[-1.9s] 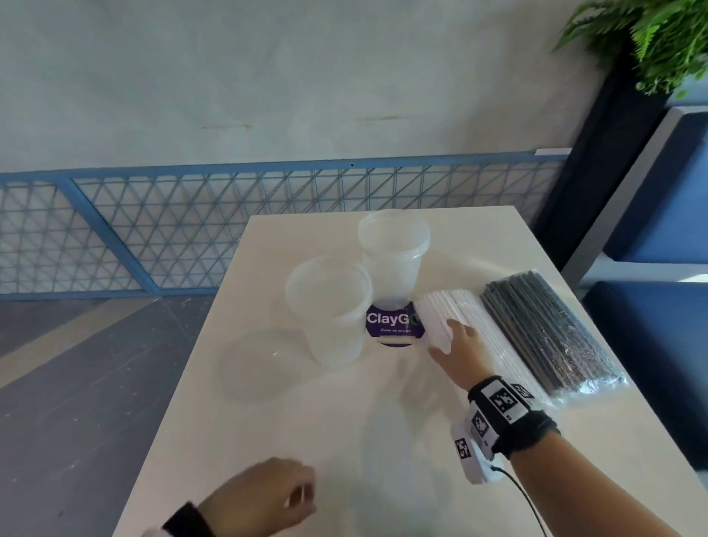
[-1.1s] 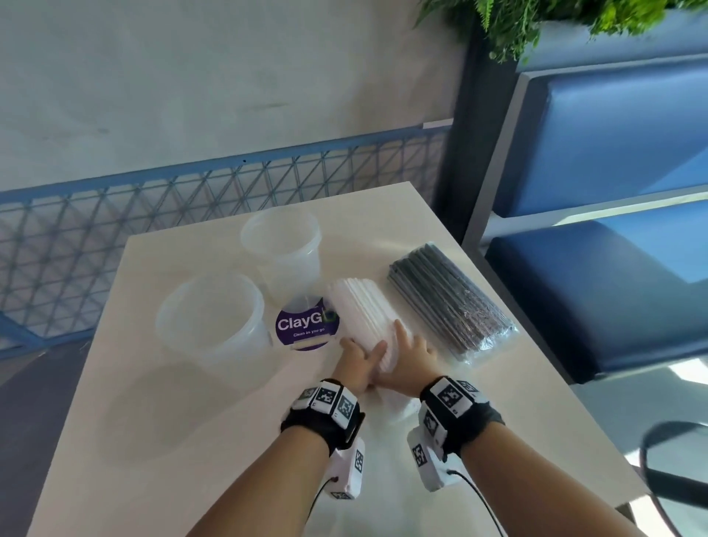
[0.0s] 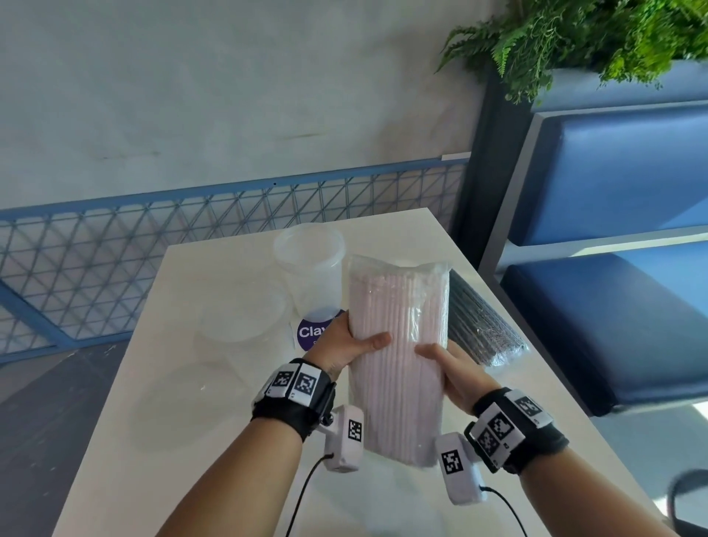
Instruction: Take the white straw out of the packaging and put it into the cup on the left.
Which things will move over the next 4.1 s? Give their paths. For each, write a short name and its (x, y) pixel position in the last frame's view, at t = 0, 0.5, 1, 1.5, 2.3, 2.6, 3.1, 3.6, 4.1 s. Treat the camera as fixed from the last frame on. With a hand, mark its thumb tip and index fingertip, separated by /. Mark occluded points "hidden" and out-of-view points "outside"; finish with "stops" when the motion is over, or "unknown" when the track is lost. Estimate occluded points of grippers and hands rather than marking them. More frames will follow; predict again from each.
clear plastic pack of white straws: (397, 360) (383, 370) (387, 375) (378, 374) (312, 401) (297, 416) (282, 420) (279, 410) (277, 413)
bunch of white wrapped straws: hidden hidden hidden hidden hidden hidden (288, 359) (288, 337) (294, 327)
left hand: (400, 340)/(382, 314) (383, 354)/(363, 321) (385, 372)/(366, 330) (377, 385)/(362, 333) (323, 417)/(305, 363) (309, 436)/(291, 376) (282, 438)/(270, 393) (283, 419)/(267, 368) (284, 419)/(271, 370)
right hand: (407, 347)/(403, 339) (417, 319)/(415, 299) (445, 277)/(445, 278) (431, 257)/(437, 256) (327, 373)/(310, 342) (295, 397)/(281, 350) (298, 350)/(292, 325) (279, 343)/(284, 322) (280, 328)/(277, 323)

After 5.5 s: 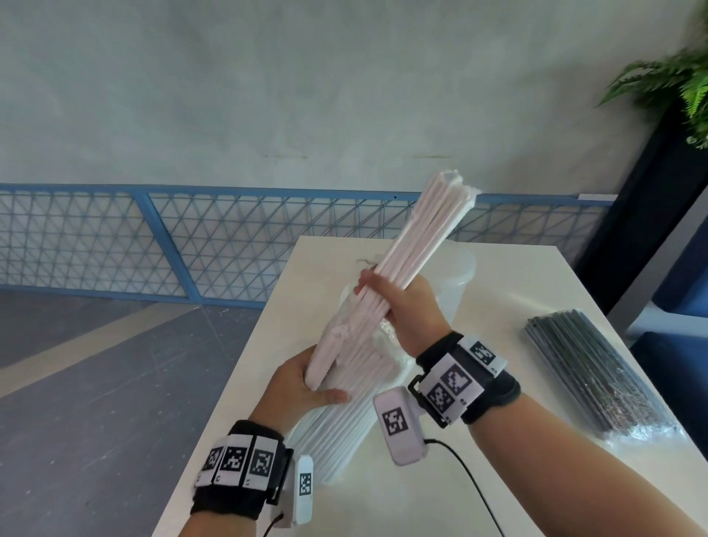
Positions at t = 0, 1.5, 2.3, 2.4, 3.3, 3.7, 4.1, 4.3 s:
clear plastic pack of white straws: (345, 404) (309, 346) (312, 362) (311, 362) (319, 372) (319, 370) (316, 376) (318, 378)
bunch of white wrapped straws: (396, 271) (395, 303) stops
left hand: (353, 403)/(339, 361) (319, 366)/(304, 343) (308, 395)/(311, 361) (311, 395)/(312, 359) (316, 419)/(319, 379) (316, 395)/(300, 336) (325, 394)/(318, 347) (324, 395)/(315, 348)
right hand: (362, 276)/(363, 280) (384, 292)/(408, 273) (332, 355)/(364, 291) (316, 375)/(354, 295) (315, 406)/(334, 368) (318, 411)/(343, 371) (308, 360)/(334, 307) (318, 377)/(341, 322)

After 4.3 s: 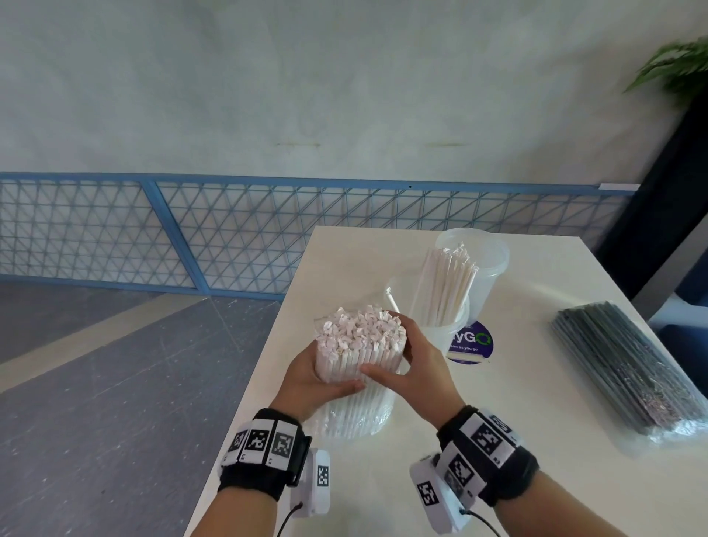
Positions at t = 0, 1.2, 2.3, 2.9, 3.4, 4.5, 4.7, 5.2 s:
clear plastic pack of white straws: (358, 371) (372, 382) (369, 378) (364, 374) (366, 375) (358, 383) (356, 384) (351, 387)
bunch of white wrapped straws: hidden (412, 353) (435, 306) (494, 251) (482, 243) (454, 292) stops
left hand: (363, 389)/(350, 340) (393, 375)/(373, 332) (385, 371)/(367, 332) (372, 365)/(359, 332) (372, 367)/(360, 337) (364, 378)/(348, 342) (365, 388)/(348, 346) (365, 395)/(345, 347)
right hand: (360, 370)/(382, 313) (412, 289)/(427, 276) (408, 295)/(426, 284) (473, 230)/(477, 232) (453, 235)/(473, 229) (371, 346)/(392, 307) (365, 352)/(380, 310) (352, 350)/(356, 314)

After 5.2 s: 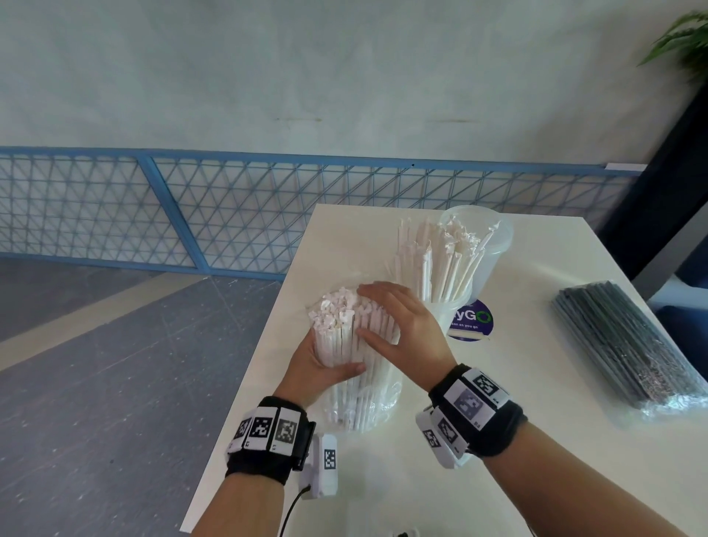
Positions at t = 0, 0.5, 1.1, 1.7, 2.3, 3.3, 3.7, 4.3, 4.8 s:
clear plastic pack of white straws: (354, 360) (360, 361) (361, 359) (368, 357) (368, 357) (377, 359) (382, 357) (377, 350) (374, 350)
bunch of white wrapped straws: hidden (383, 339) (404, 338) (421, 316) (435, 295) (454, 260) (494, 236) (539, 186) (482, 207)
left hand: (368, 368)/(348, 322) (366, 372)/(353, 335) (375, 355)/(366, 327) (385, 351)/(377, 324) (385, 349)/(373, 321) (399, 334)/(379, 302) (400, 336)/(381, 303) (381, 324)/(364, 296) (379, 327)/(365, 301)
right hand: (356, 324)/(359, 288) (362, 351)/(373, 325) (391, 305)/(404, 318) (394, 279)/(418, 275) (415, 269)/(429, 257) (413, 256)/(430, 254) (461, 225)/(467, 223) (493, 191)/(508, 188) (443, 214)/(455, 212)

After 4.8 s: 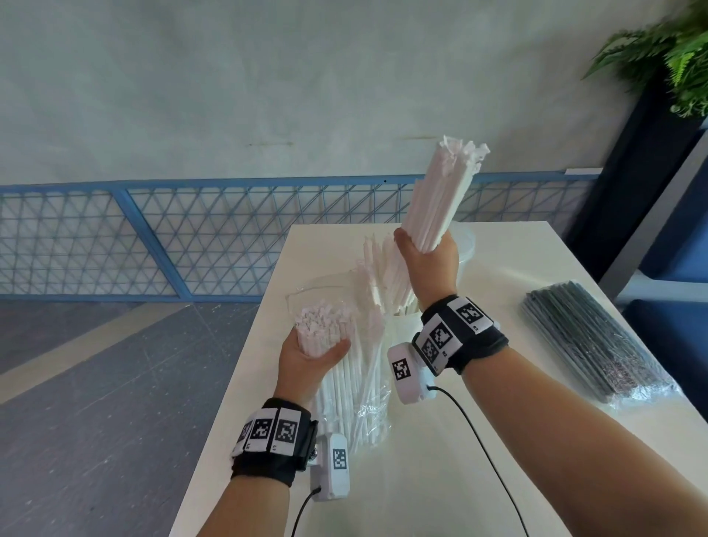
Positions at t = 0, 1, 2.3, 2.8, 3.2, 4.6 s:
clear plastic pack of white straws: (343, 368) (341, 370) (323, 355) (318, 358) (326, 359) (340, 379)
bunch of white wrapped straws: (434, 221) (409, 272) (380, 273) (374, 274) (417, 262) (402, 282)
left hand: (347, 343)/(332, 320) (343, 345)/(327, 320) (321, 343)/(305, 317) (318, 345)/(302, 320) (328, 344)/(313, 317) (348, 391)/(343, 362)
right hand: (398, 230)/(411, 227) (378, 263)/(431, 225) (358, 306)/(414, 235) (353, 292)/(383, 269) (387, 264)/(413, 253) (327, 372)/(346, 347)

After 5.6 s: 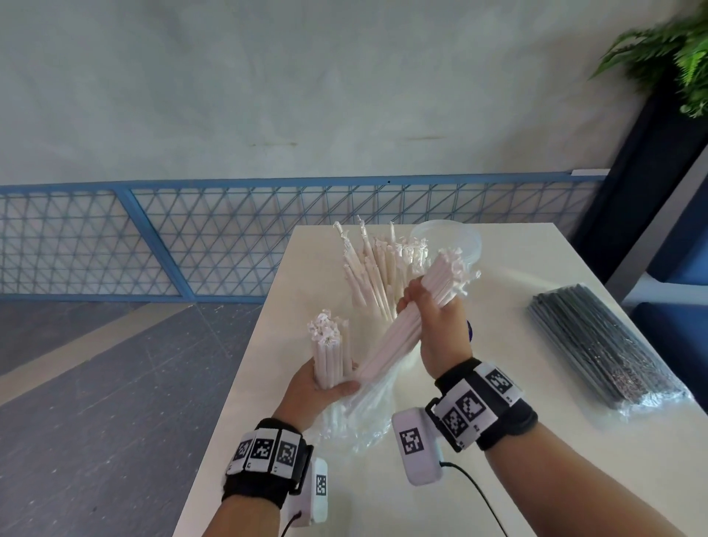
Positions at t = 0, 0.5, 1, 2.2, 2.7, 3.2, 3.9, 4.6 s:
clear plastic pack of white straws: (348, 387) (345, 380) (343, 385) (382, 408) (377, 402) (360, 381) (337, 371) (341, 364)
bunch of white wrapped straws: (407, 329) (458, 235) (402, 269) hidden hidden hidden hidden hidden
bunch of white wrapped straws: (331, 365) (328, 368) (324, 373) (386, 361) (412, 336) (456, 235) (415, 258) (408, 276)
left hand: (361, 386)/(353, 366) (352, 376)/(341, 358) (344, 381)/(340, 364) (409, 403)/(392, 344) (396, 396)/(383, 364) (353, 365)/(347, 351) (289, 344)/(314, 356) (274, 337)/(313, 339)
right hand: (411, 285)/(408, 295) (473, 182)/(465, 202) (378, 254)/(395, 244) (364, 366)/(370, 338) (423, 284)/(416, 303) (477, 161)/(465, 183) (396, 226)/(414, 215) (415, 309)/(443, 271)

